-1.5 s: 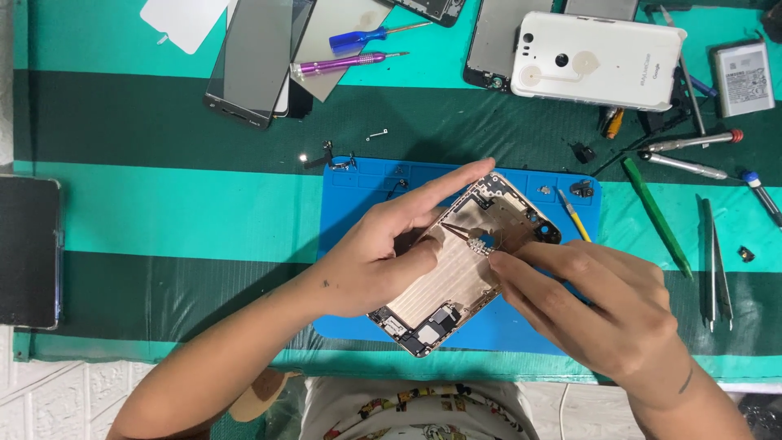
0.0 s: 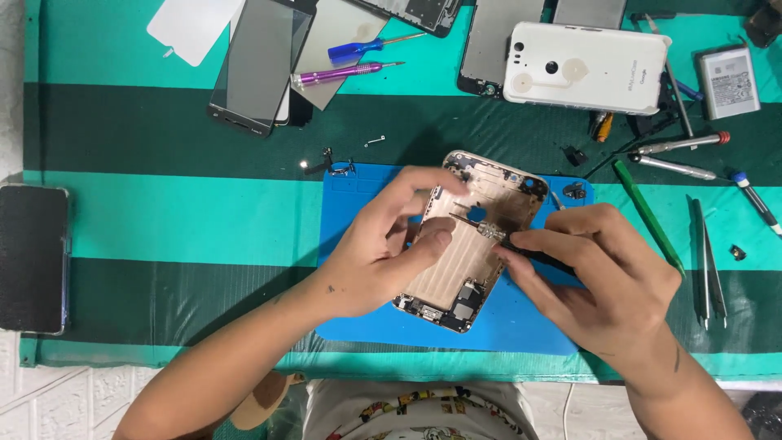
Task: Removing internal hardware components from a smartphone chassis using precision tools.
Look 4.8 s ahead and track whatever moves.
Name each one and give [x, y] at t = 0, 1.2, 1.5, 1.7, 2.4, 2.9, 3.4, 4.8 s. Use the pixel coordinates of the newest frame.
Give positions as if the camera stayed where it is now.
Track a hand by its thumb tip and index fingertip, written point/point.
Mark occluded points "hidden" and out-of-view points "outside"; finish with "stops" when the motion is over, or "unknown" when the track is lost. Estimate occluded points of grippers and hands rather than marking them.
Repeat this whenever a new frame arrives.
black precision screwdriver: [523, 247] [521, 245] [519, 245] [519, 245] [516, 230] [502, 252] [496, 254] [495, 255]
left hand: [450, 226]/[464, 200] [445, 226]/[456, 227] [446, 224]/[460, 228] [449, 226]/[458, 226] [451, 231]/[472, 192] [460, 248]/[441, 174] [461, 254]/[443, 191] [460, 255]/[444, 190]
right hand: [505, 252]/[522, 239] [526, 262]/[538, 244] [528, 263]/[531, 246] [533, 260]/[531, 240] [528, 250]/[523, 231] [508, 270]/[509, 246] [509, 274]/[504, 252] [503, 278]/[501, 252]

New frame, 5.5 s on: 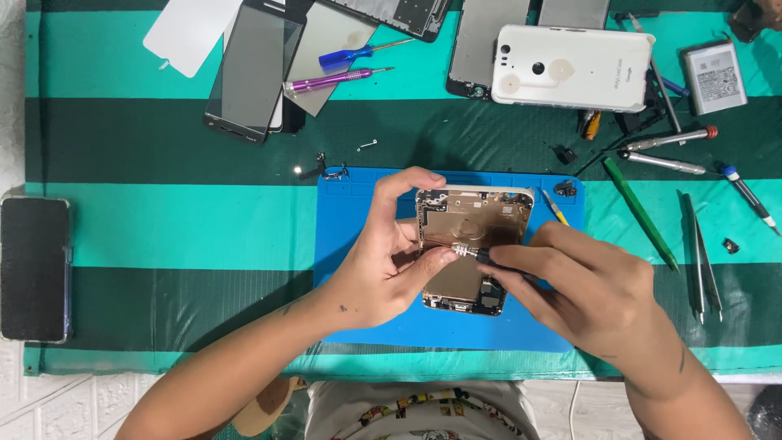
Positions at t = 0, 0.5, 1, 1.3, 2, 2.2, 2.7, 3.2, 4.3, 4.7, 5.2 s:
left hand: [453, 252]/[439, 192] [451, 249]/[441, 183] [449, 247]/[437, 181] [449, 247]/[438, 182] [448, 245]/[437, 179] [447, 245]/[434, 177] [448, 245]/[437, 178] [448, 248]/[438, 176] [449, 250]/[445, 178] [448, 251]/[444, 176] [454, 252]/[449, 180]
right hand: [491, 276]/[496, 256] [487, 274]/[499, 246] [493, 274]/[505, 251] [495, 273]/[510, 248] [496, 277]/[517, 242] [498, 275]/[511, 242] [500, 274]/[509, 242] [504, 277]/[510, 243] [502, 274]/[508, 246] [505, 274]/[513, 245] [515, 267]/[520, 255]

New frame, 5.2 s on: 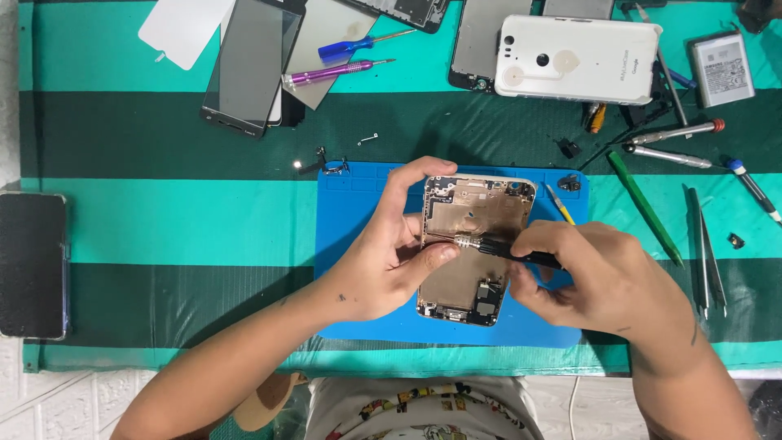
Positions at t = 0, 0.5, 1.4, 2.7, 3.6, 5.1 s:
gold smartphone chassis: [470, 249] [473, 245] [460, 230] [456, 304] [456, 304] [445, 292]
black precision screwdriver: [499, 248] [499, 245] [521, 243] [601, 244] [625, 225] [523, 236]
left hand: [456, 248]/[452, 175] [457, 247]/[450, 173] [423, 199]/[433, 167] [488, 272]/[492, 253] [459, 211]/[477, 233] [391, 237]/[432, 222]
right hand: [518, 263]/[523, 250] [511, 271]/[516, 240] [522, 255]/[542, 237] [601, 279]/[594, 258] [641, 243]/[640, 233] [573, 242]/[583, 227]

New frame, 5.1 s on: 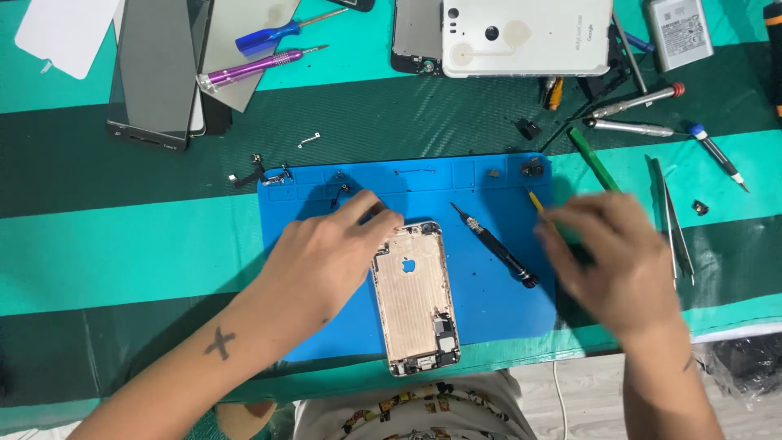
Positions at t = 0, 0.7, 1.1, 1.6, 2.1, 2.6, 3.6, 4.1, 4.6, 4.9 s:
gold smartphone chassis: [413, 298] [389, 293] [396, 296] stops
small black camera module: [532, 167] [473, 208] [436, 233] [429, 250] [446, 294] [456, 298] [446, 282] [421, 244] [414, 232] [414, 234]
left hand: [350, 246]/[392, 225] [364, 221]/[372, 220] [388, 236]/[395, 223] [411, 256]/[417, 253] [435, 303]/[444, 297] [431, 308]/[451, 291] [427, 304]/[434, 286] [405, 251]/[410, 250] [394, 241]/[406, 235] [399, 244]/[407, 237]
right hand: [541, 229]/[548, 213] [544, 181]/[534, 162] [449, 236]/[432, 223] [439, 270]/[425, 243] [458, 305]/[449, 292] [469, 304]/[462, 294] [489, 289]/[482, 283] [540, 167]/[533, 159] [500, 208]/[503, 190] [430, 259]/[424, 234]

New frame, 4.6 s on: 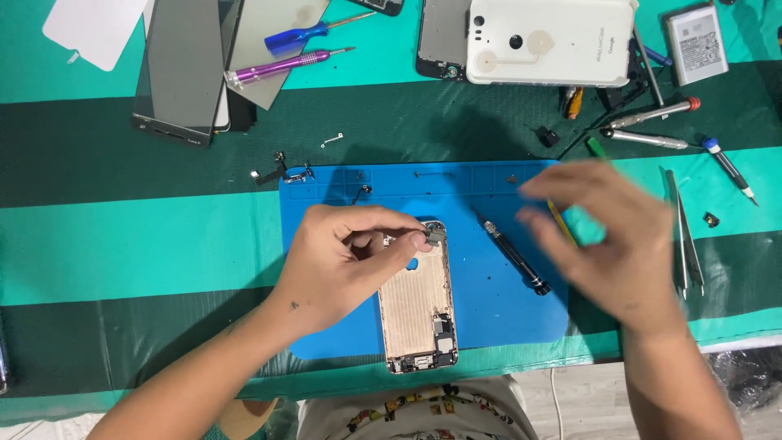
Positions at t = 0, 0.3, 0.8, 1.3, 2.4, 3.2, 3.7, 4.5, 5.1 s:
gold smartphone chassis: [415, 298] [415, 298] [415, 298] [417, 303] [419, 310] [424, 318] [424, 322] [420, 308] [416, 308]
small black camera module: [434, 235] [434, 236] [458, 227] [432, 238] [432, 254] hidden hidden [437, 261] [445, 261]
left hand: [416, 243]/[427, 238] [421, 246]/[428, 239] [408, 235]/[414, 218] [414, 243]/[417, 232] [423, 262]/[426, 251] [434, 286]/[433, 271] [437, 280]/[434, 268] [431, 277]/[438, 261] [433, 268]/[436, 258]
right hand: [520, 214]/[525, 196] [452, 262]/[447, 237] [465, 235]/[463, 221] [447, 246]/[440, 233] [454, 266]/[447, 253] [460, 280]/[467, 266] [453, 270]/[448, 261] [463, 262]/[458, 242] [465, 255]/[459, 245]

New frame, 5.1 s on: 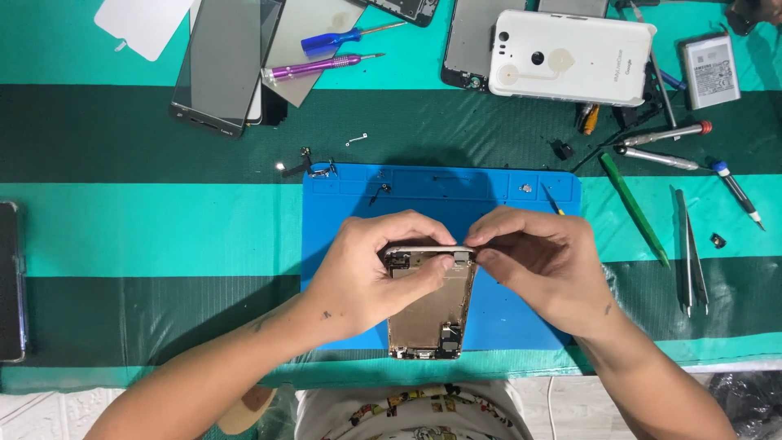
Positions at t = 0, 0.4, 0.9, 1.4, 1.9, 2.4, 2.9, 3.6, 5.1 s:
black precision screwdriver: hidden hidden [523, 253] [536, 254] [736, 267] [736, 266] [725, 259] [621, 293] [599, 257]
small black camera module: [461, 258] [453, 250] [445, 241] [437, 233] [436, 234] [434, 234] [433, 234] hidden hidden
left hand: [449, 263]/[452, 255] [453, 268]/[455, 254] [442, 242]/[445, 239] [443, 244]/[434, 225] [524, 164]/[534, 177] [558, 152]/[535, 189] [577, 185]/[607, 168] [469, 285]/[461, 272] [454, 251]/[442, 245]
right hand: [478, 256]/[473, 245] [485, 254]/[474, 246] [575, 195]/[573, 193] [516, 265]/[525, 250] [710, 261]/[709, 262] [711, 271]/[703, 260] [711, 271]/[702, 254] [585, 299]/[567, 284] [548, 272]/[527, 266]

